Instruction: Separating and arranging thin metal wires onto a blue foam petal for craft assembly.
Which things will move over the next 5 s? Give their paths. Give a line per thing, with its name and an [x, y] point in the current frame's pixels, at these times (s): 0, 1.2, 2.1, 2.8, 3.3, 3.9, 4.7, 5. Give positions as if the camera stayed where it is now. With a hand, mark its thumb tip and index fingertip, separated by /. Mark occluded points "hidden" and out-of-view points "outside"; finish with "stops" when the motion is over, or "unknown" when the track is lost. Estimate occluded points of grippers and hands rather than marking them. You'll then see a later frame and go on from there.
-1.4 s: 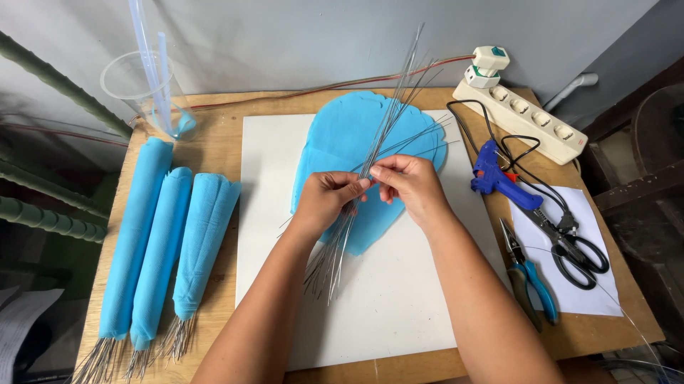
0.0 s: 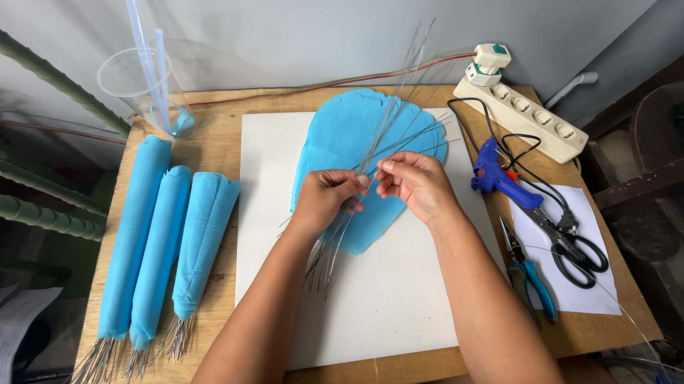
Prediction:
bundle of thin metal wires: [361, 174] [368, 174] [362, 174] [315, 150] [368, 176] stops
left hand: [363, 178]/[365, 181] [370, 178]/[371, 179] [366, 179]/[368, 182] [322, 148]/[329, 151] [372, 181]/[374, 183] stops
right hand: [383, 164]/[381, 164] [377, 163]/[378, 168] [385, 162]/[385, 164] [402, 157]/[405, 162] [378, 165]/[378, 168] [381, 169]/[382, 168] [380, 167]/[382, 169] [384, 168]/[388, 165]

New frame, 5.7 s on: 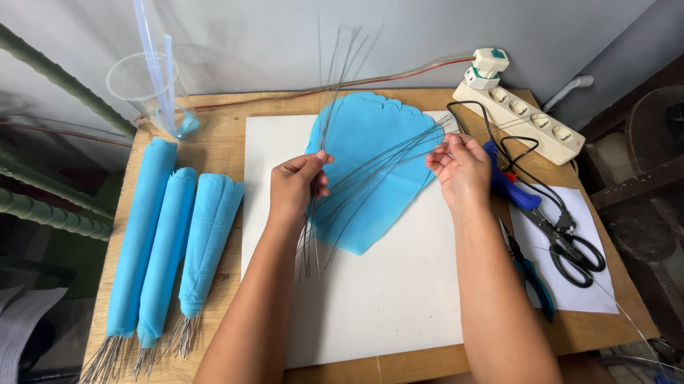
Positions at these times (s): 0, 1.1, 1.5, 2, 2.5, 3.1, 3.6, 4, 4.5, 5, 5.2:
bundle of thin metal wires: [320, 158] [329, 170] [317, 164] [320, 166] [337, 177] [348, 184] [351, 180] [355, 182] [340, 174] [323, 162] [319, 161]
blue foam petal: [363, 164] [363, 164] [363, 164] [363, 164] [363, 164] [363, 164] [363, 164] [364, 161] [363, 157] [346, 143] [338, 138]
left hand: [326, 154]/[332, 161] [338, 161]/[341, 169] [323, 155]/[329, 167] [325, 157]/[334, 167] [344, 169]/[348, 181] [356, 177]/[359, 190] [359, 181]/[366, 180] [366, 182]/[370, 189] [352, 170]/[356, 174] [329, 153]/[335, 157] [326, 152]/[334, 154]
right hand: [454, 137]/[448, 137] [394, 170]/[392, 179] [371, 190]/[367, 181] [359, 199]/[352, 189] [388, 182]/[371, 158] [381, 176]/[380, 177] [412, 148]/[410, 159] [382, 164]/[384, 170] [384, 167]/[385, 164] [408, 154]/[408, 152] [460, 135]/[458, 130]

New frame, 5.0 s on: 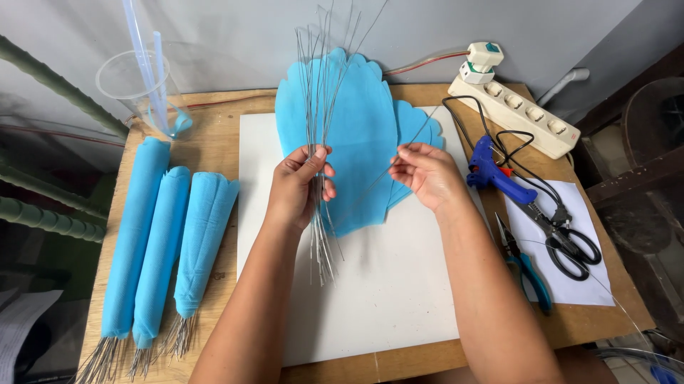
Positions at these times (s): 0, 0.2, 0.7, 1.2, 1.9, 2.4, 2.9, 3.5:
bundle of thin metal wires: [316, 158] [313, 157] [268, 151] [341, 178] [352, 178] stops
left hand: [322, 149]/[329, 153] [319, 148]/[327, 150] [274, 132]/[283, 130] [354, 165]/[360, 171] [364, 177]/[366, 180] [365, 178]/[368, 183] [364, 176]/[367, 182] [345, 179]/[340, 173]
right hand: [402, 149]/[403, 148] [455, 130]/[452, 124] [516, 120]/[517, 113] [389, 148]/[396, 145] [374, 161]/[373, 164] [375, 162]/[374, 165] [375, 165]/[377, 168] [369, 164]/[367, 169]

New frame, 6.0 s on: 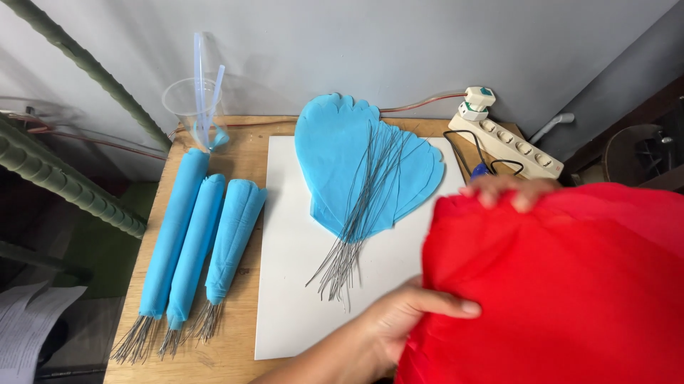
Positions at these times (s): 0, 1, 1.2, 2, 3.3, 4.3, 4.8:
stack of red petals: [556, 288] [388, 183] [405, 184] [379, 173] [443, 271] [316, 147] [285, 146]
left hand: [472, 316]/[497, 286] [335, 181]/[339, 162] [318, 178]/[347, 156] [375, 204]/[366, 181] outside/[457, 296] [314, 223]/[281, 185] [283, 203]/[251, 164]
right hand: outside/[644, 69] [411, 192]/[425, 169] [426, 187]/[429, 176] [415, 190]/[442, 151] [444, 323]/[439, 290] [439, 273]/[448, 225] [430, 276]/[440, 237]

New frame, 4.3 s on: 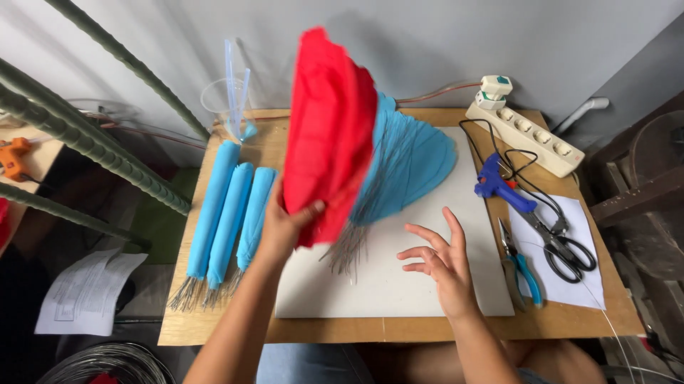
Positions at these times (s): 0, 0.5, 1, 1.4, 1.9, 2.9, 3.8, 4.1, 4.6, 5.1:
stack of red petals: [326, 139] [301, 138] [357, 173] [355, 89] [337, 74] [327, 107] [261, 89] [265, 95] [273, 103] [273, 103]
clear plastic cup with glue sticks: [231, 111] [231, 111] [231, 111] [231, 111] [231, 111] [231, 111] [239, 116] [246, 116] [243, 114] [247, 123]
left hand: [322, 204]/[297, 171] [298, 187]/[273, 153] [352, 251]/[323, 205] [335, 239]/[306, 199] [297, 241]/[293, 216] [271, 203]/[231, 173] [253, 125]/[219, 79] [261, 120]/[233, 84] [262, 134]/[215, 80] [353, 204]/[347, 178]
right hand: [429, 250]/[443, 209] [427, 254]/[441, 220] [343, 221]/[352, 196] [339, 130]/[356, 109] [341, 101]/[354, 80] [337, 129]/[362, 94] [282, 91]/[271, 67] [285, 103]/[270, 67] [405, 143]/[404, 101] [444, 255]/[440, 235]

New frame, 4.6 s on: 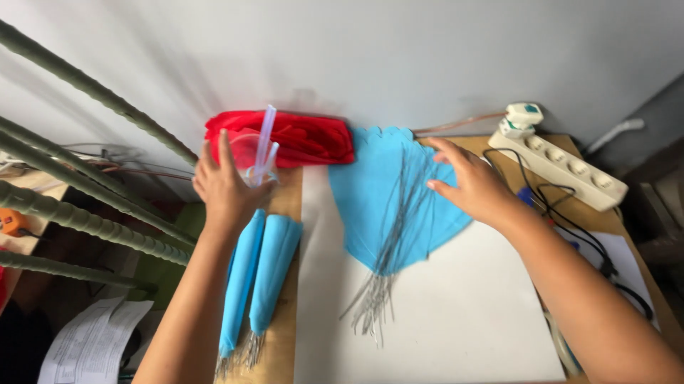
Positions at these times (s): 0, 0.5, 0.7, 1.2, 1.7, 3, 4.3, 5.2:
bundle of thin metal wires: [395, 237] [395, 237] [405, 234] [399, 246] [467, 298] [469, 271] [415, 240] [401, 242]
left hand: [273, 185]/[222, 132] [374, 254]/[367, 226] [406, 261]/[374, 239] [390, 259]/[390, 258] [450, 331]/[450, 344] [460, 287]/[470, 291] [414, 248]/[420, 251] [400, 242]/[404, 241]
right hand: [432, 189]/[430, 144] [483, 315]/[476, 290] [496, 344]/[488, 330] [506, 338]/[495, 330] [491, 212]/[469, 223] [511, 169]/[495, 207] [422, 237]/[421, 238] [431, 234]/[430, 237]

